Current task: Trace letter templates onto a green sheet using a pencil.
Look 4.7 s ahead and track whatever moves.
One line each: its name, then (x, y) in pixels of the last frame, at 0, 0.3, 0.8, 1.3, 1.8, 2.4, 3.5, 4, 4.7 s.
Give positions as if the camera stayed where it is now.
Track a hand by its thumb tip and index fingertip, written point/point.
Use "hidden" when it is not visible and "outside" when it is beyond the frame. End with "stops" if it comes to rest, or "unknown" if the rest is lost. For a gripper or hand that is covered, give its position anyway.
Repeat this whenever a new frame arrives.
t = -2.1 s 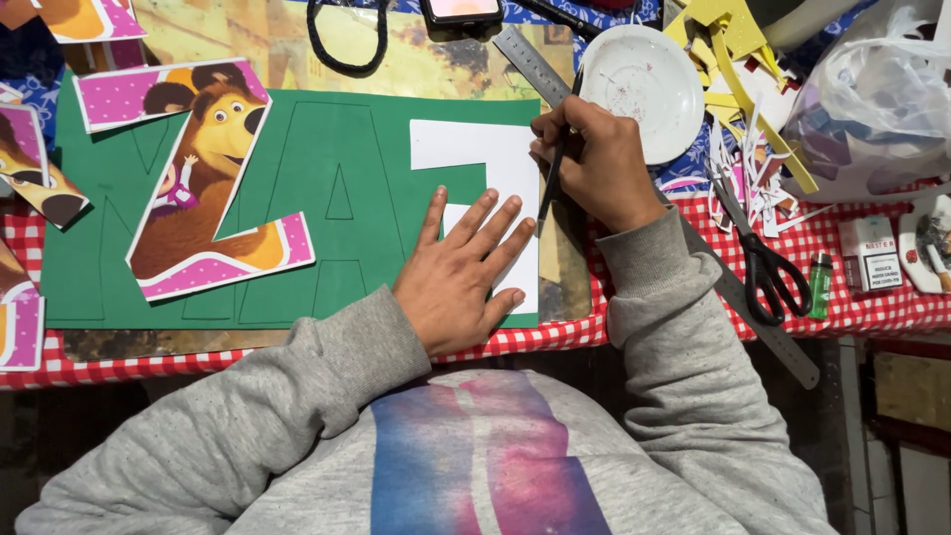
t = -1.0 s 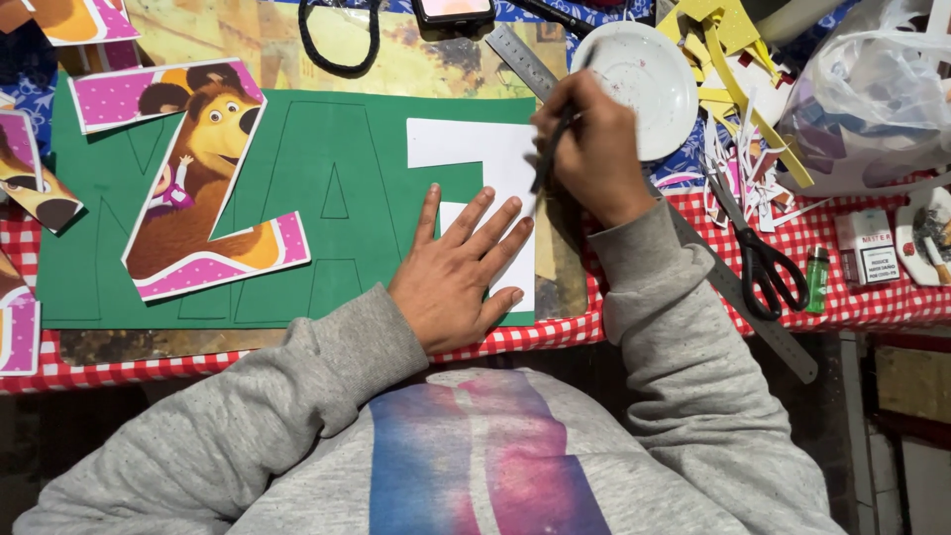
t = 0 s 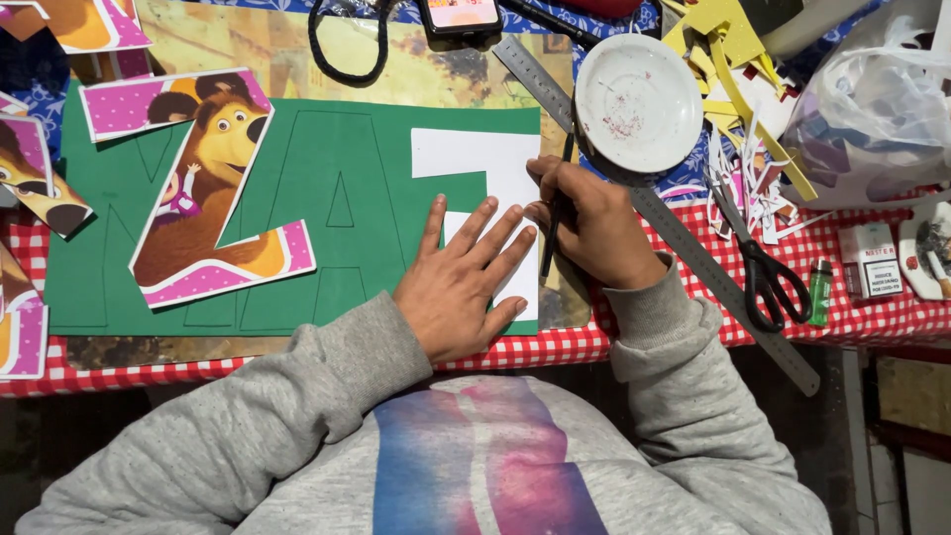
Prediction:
black pencil: (557, 207) (555, 210) (554, 209) (543, 100) (493, 101) (490, 109) (589, 101) (604, 103) (465, 122)
left hand: (522, 305)/(526, 229) (525, 305)/(523, 222) (516, 323)/(528, 173) (508, 330)/(521, 180) (512, 332)/(492, 228) (513, 332)/(490, 229) (512, 333)/(526, 181) (512, 334)/(527, 181) (512, 329)/(510, 195)
right hand: (532, 209)/(551, 194) (528, 211)/(550, 196) (535, 209)/(544, 186) (490, 113)/(484, 110) (452, 112)/(447, 110) (449, 117)/(446, 113) (551, 108)/(549, 112) (570, 108)/(566, 112) (439, 142)/(434, 142)

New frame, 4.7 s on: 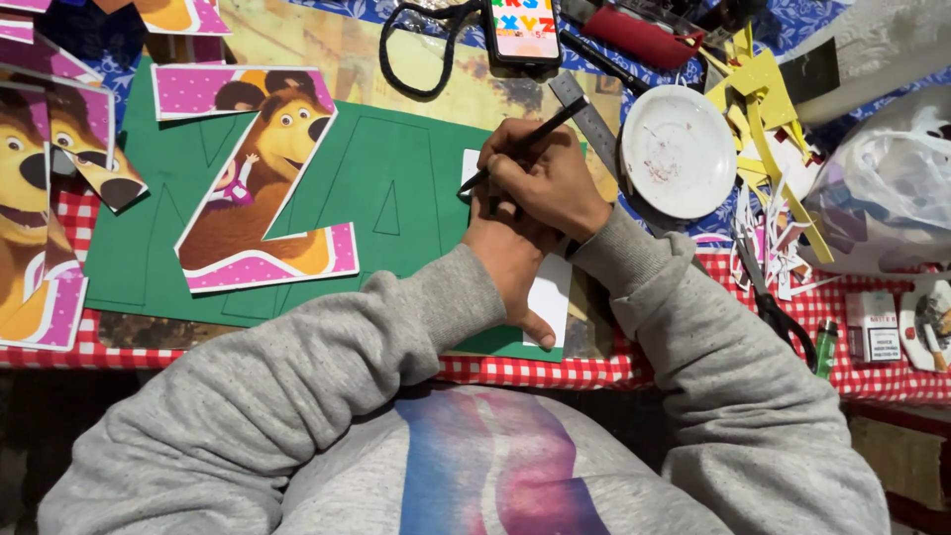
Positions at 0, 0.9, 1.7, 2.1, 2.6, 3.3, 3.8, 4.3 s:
black pencil: (523, 146) (526, 146) (546, 114) (602, 195) (587, 258) (591, 247) (614, 247) (590, 180)
left hand: (543, 347)/(550, 218) (546, 349)/(539, 233) (550, 350)/(539, 239) (548, 349)/(554, 221) (543, 344)/(570, 199) (506, 158)/(557, 176) (507, 171)/(571, 198) (493, 174)/(528, 176)
right hand: (496, 161)/(490, 161) (498, 163)/(492, 164) (514, 120)/(508, 124) (578, 182)/(574, 171) (550, 276)/(570, 232) (556, 271)/(575, 233) (577, 274)/(597, 234) (542, 194)/(537, 184)

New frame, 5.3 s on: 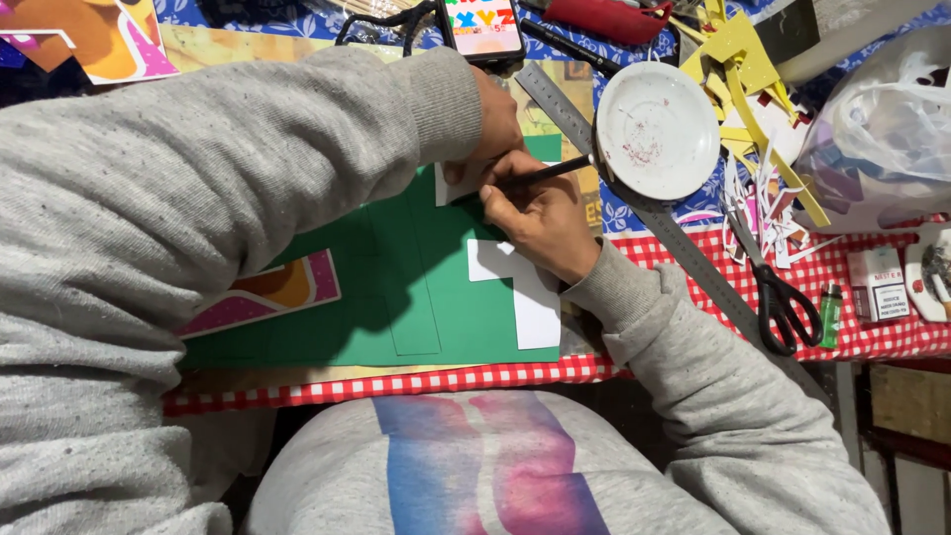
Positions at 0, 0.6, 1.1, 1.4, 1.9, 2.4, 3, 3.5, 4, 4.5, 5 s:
black pencil: (522, 180) (555, 175) (575, 168) (581, 178) (570, 179) (569, 202) (562, 213) (533, 208) (545, 215) (531, 222) (530, 237)
left hand: (449, 183)/(487, 173) (443, 170)/(516, 166) (440, 170)/(520, 172) (437, 173)/(519, 172) (435, 174)/(519, 172) (436, 172)/(527, 179) (458, 178)/(519, 177) (431, 170)/(529, 176) (435, 171)/(525, 180) (435, 169)/(526, 178) (449, 178)/(517, 175)
right hand: (483, 194)/(488, 194) (519, 184)/(519, 183) (539, 175)/(539, 178) (544, 176)/(541, 176) (533, 180)/(533, 180) (537, 209)/(537, 210) (528, 219)/(529, 218) (500, 218)/(499, 216) (505, 222)/(505, 221) (495, 227)/(495, 227) (491, 244)/(490, 245)

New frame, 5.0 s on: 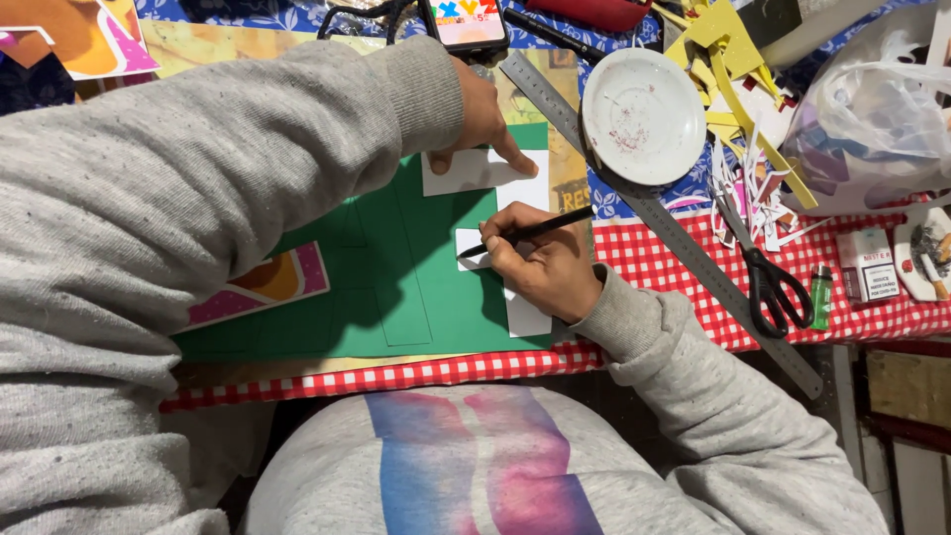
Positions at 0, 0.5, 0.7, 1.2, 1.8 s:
black pencil: (528, 232) (526, 244) (531, 240) (529, 242) (561, 235)
right hand: (489, 240)/(487, 241) (492, 251)/(489, 252) (497, 249)/(494, 250) (496, 252)/(492, 251) (522, 243)/(521, 245)

